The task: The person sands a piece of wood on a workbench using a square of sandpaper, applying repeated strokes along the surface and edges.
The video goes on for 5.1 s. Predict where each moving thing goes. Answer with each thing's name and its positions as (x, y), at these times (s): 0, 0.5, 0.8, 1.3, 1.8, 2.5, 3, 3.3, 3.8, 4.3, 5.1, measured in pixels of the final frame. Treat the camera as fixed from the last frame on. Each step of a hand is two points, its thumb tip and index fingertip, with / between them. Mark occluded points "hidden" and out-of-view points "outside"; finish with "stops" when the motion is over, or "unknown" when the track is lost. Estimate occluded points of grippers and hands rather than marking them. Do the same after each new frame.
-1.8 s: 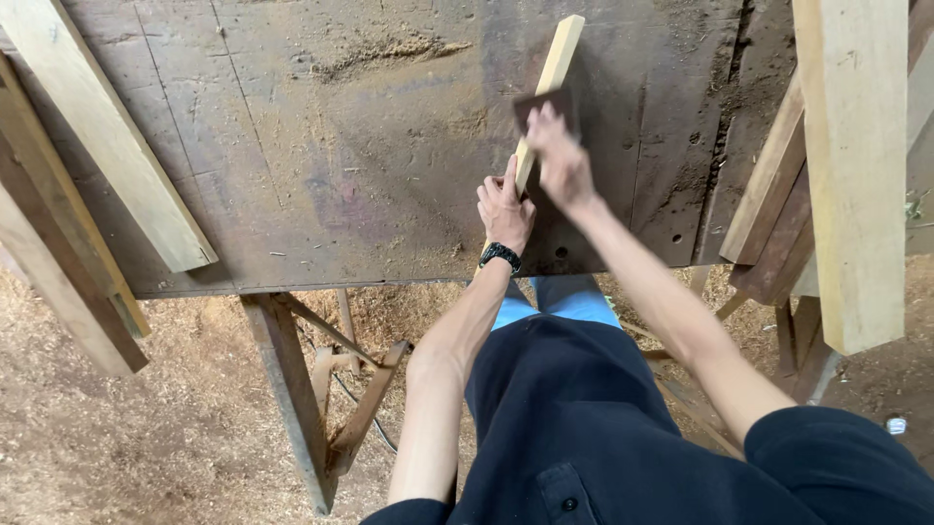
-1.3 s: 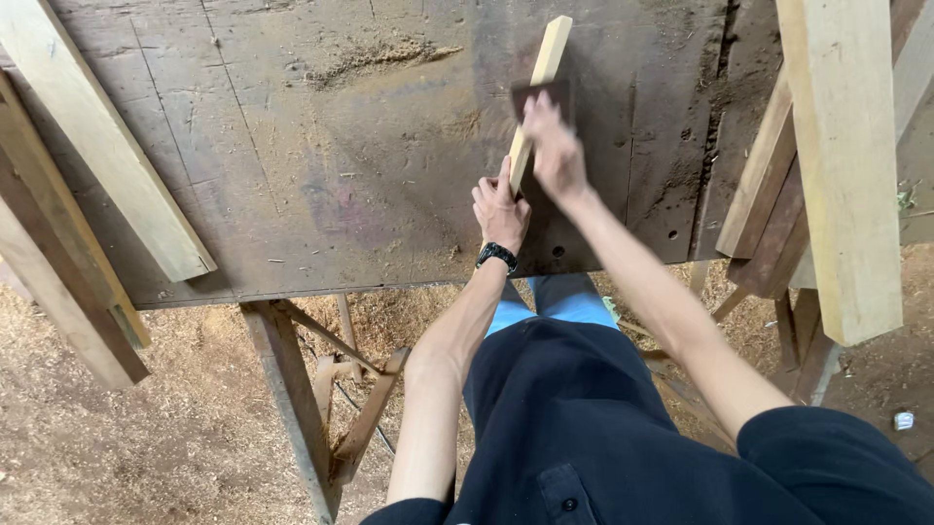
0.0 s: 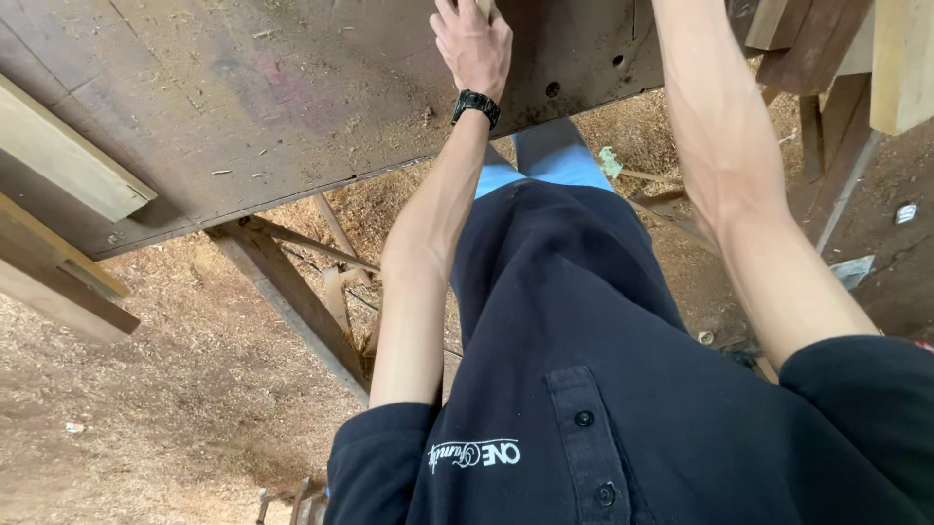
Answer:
short pale yellow wooden plank: (485, 6) outside outside outside outside outside outside outside outside stops
dark brown sandpaper square: outside outside (512, 6) outside outside outside outside outside hidden hidden outside
left hand: (494, 10)/outside (497, 80)/(471, 24) (498, 70)/(475, 23) (488, 78)/(467, 20) (484, 77)/(464, 23) (485, 71)/(467, 19) stops

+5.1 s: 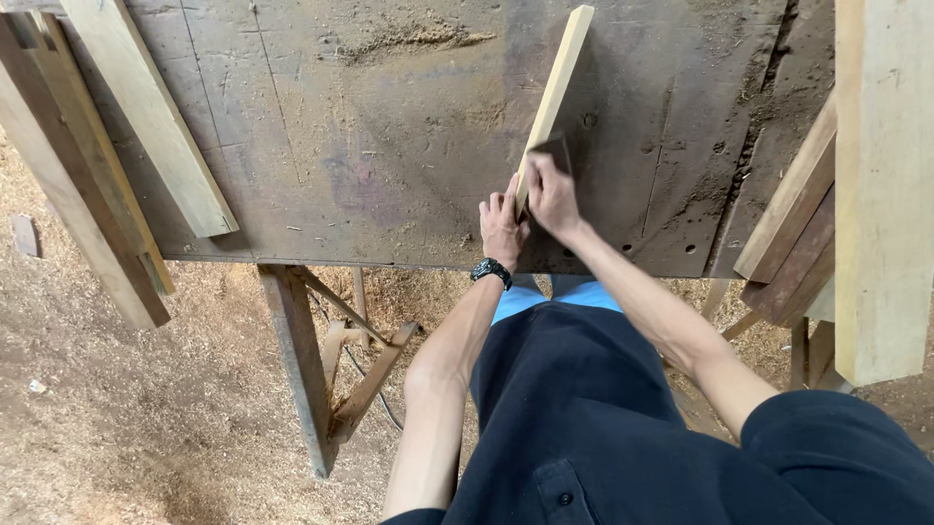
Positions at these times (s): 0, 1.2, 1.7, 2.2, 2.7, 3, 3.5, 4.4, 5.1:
short pale yellow wooden plank: (544, 124) (544, 127) (543, 120) (542, 126) (544, 132) (547, 114) (545, 111) (555, 126) (572, 147)
dark brown sandpaper square: (550, 160) (538, 188) (542, 173) (579, 73) (602, 32) (543, 165) (552, 129) (618, 53) (651, 327)
left hand: (519, 215)/(514, 175) (516, 214)/(514, 176) (520, 221)/(512, 178) (521, 210)/(515, 175) (521, 211)/(516, 174) (522, 210)/(516, 170) (524, 207)/(516, 169) (530, 211)/(524, 171) (563, 209)/(571, 163)
right hand: (529, 167)/(530, 159) (518, 196)/(519, 186) (522, 184)/(522, 173) (568, 93)/(561, 95) (582, 40)/(575, 52) (526, 179)/(525, 174) (549, 143)/(539, 142) (603, 76)/(581, 80) (685, 317)/(681, 308)

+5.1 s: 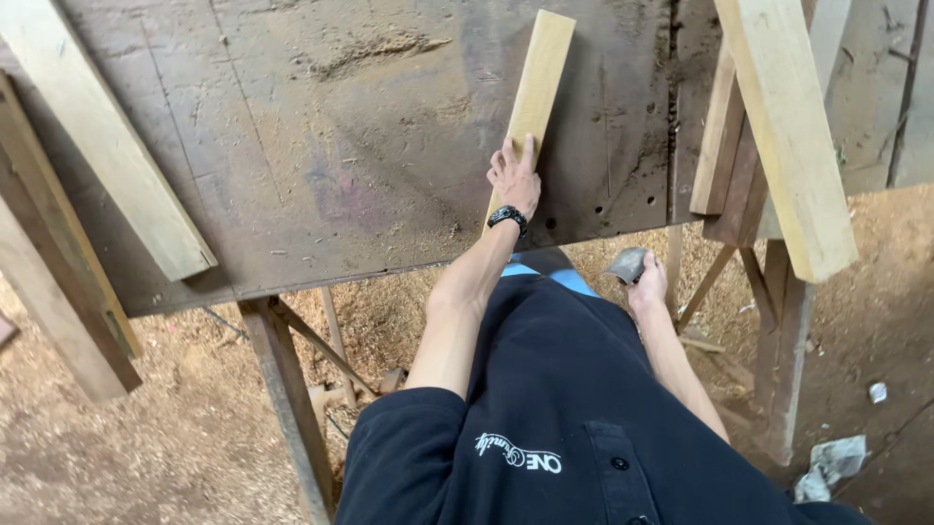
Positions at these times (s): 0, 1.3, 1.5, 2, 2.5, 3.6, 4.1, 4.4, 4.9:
short pale yellow wooden plank: (527, 124) (501, 77) (501, 77) (501, 77) (501, 77) (501, 77) (489, 68) stops
dark brown sandpaper square: (628, 265) (517, 104) (518, 107) (518, 110) outside (505, 99) (490, 47) outside (479, 25)
left hand: (531, 180)/(530, 135) (503, 146)/(509, 107) (502, 141)/(506, 109) (499, 145)/(507, 124) (464, 45)/(484, 17) (529, 176)/(526, 158) (537, 153)/(518, 121) stops
right hand: (652, 245)/(646, 242) (528, 130)/(511, 123) (532, 137)/(511, 121) (542, 130)/(514, 110) (522, 19)/(487, 1) (517, 128)/(501, 102) (498, 71)/(482, 53) (486, 4)/outside (488, 46)/(471, 29)

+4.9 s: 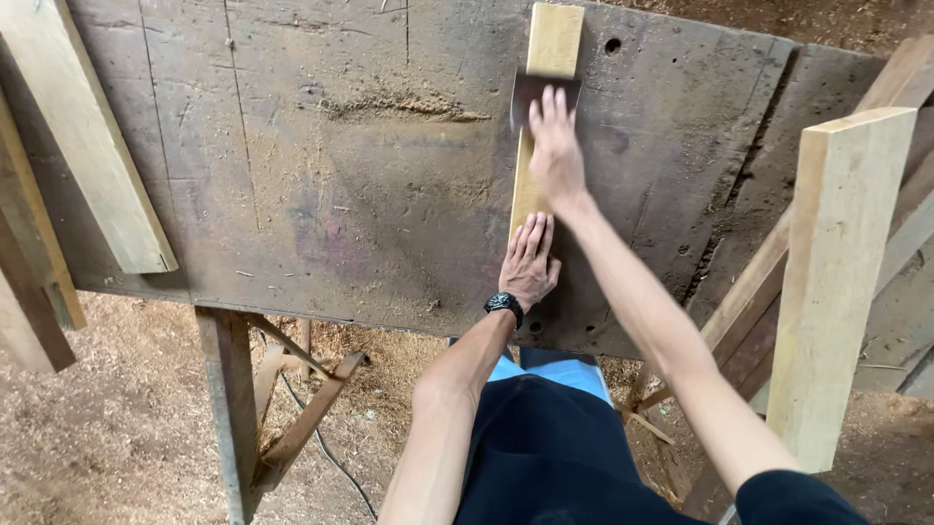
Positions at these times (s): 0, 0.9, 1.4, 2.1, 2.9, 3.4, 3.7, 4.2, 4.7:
dark brown sandpaper square: (546, 102) (546, 54) (557, 10) (543, 14) (555, 21) (556, 38) (557, 3) stops
left hand: (553, 260)/(548, 222) (552, 260)/(548, 220) (557, 261)/(552, 220) (557, 259)/(552, 218) (555, 259)/(550, 219) (568, 175)/(550, 129) stops
right hand: (546, 130)/(535, 102) (551, 96)/(534, 66) (556, 44)/(539, 9) (558, 38)/(534, 25) (562, 61)/(545, 40) (549, 69)/(542, 39) (549, 29)/(541, 7) (551, 25)/(541, 12) (555, 21)/(548, 4)

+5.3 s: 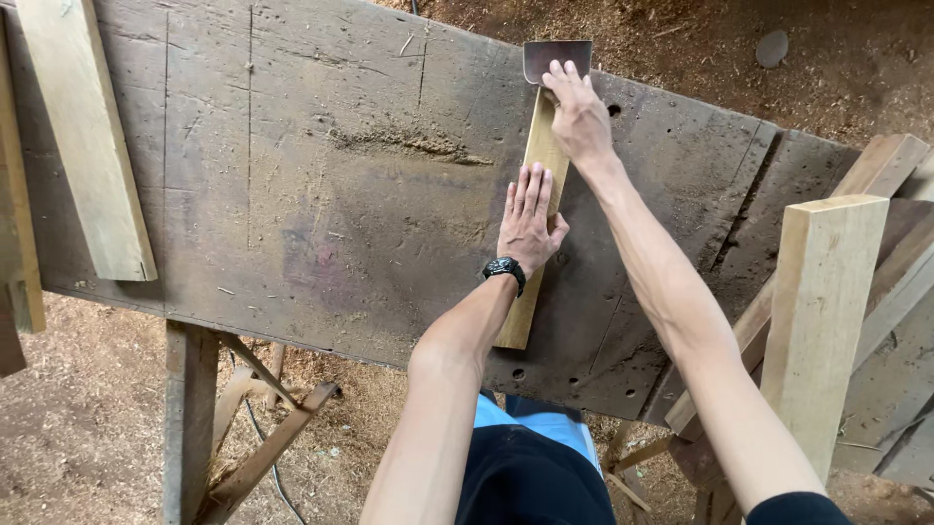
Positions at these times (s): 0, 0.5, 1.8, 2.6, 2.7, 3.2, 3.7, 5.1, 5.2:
short pale yellow wooden plank: (539, 204) (535, 194) (535, 201) (533, 203) (532, 204) (522, 210) (499, 221) (493, 218) (495, 210)
dark brown sandpaper square: (556, 63) (556, 52) (597, 129) (570, 118) (596, 118) (620, 271) (586, 378) (575, 183) (586, 170)
left hand: (556, 218)/(546, 170) (554, 214)/(543, 167) (556, 214)/(544, 166) (551, 216)/(540, 168) (550, 214)/(541, 168) (541, 219)/(531, 173) (520, 221)/(500, 174) (429, 284)/(409, 243) (424, 295)/(407, 251)
right hand: (560, 84)/(548, 69) (566, 67)/(553, 63) (564, 75)/(574, 61) (572, 63)/(571, 70) (603, 45)/(597, 55) (630, 216)/(622, 238) (626, 375)/(600, 361) (560, 213)/(554, 180) (566, 199)/(563, 162)

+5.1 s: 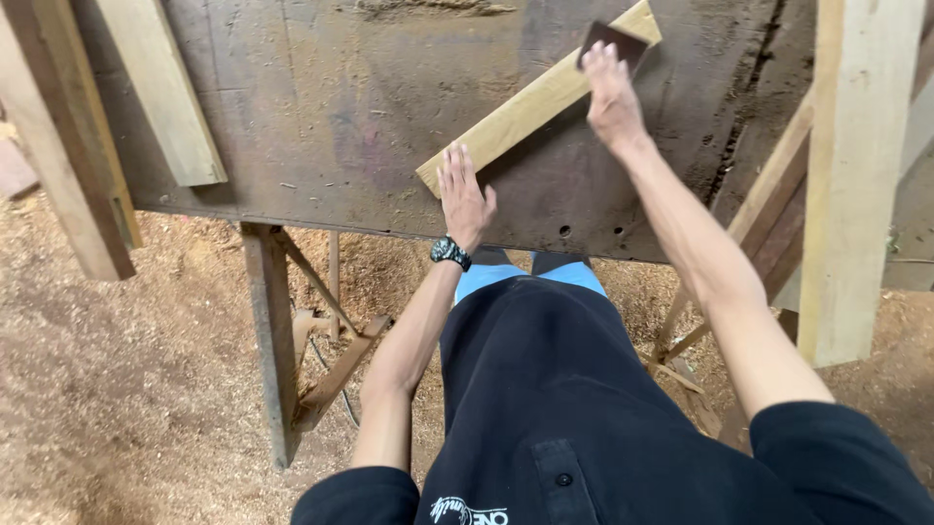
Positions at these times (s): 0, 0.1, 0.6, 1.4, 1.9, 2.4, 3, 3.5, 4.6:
dark brown sandpaper square: (613, 51) (622, 37) (520, 97) (594, 30) (481, 118) (492, 106) (585, 21) (586, 48) (577, 47)
left hand: (486, 189)/(461, 147) (483, 204)/(459, 159) (480, 213)/(464, 161) (482, 216)/(465, 165) (486, 214)/(465, 166) (476, 124)/(491, 95) (558, 57)/(600, 12) (569, 98)/(598, 55) (570, 102)/(584, 49)
right hand: (602, 88)/(591, 54) (606, 76)/(597, 37) (525, 133)/(505, 109) (587, 56)/(571, 53) (484, 141)/(470, 132) (543, 128)/(560, 97) (557, 109)/(626, 57) (574, 105)/(615, 67) (577, 101)/(621, 60)

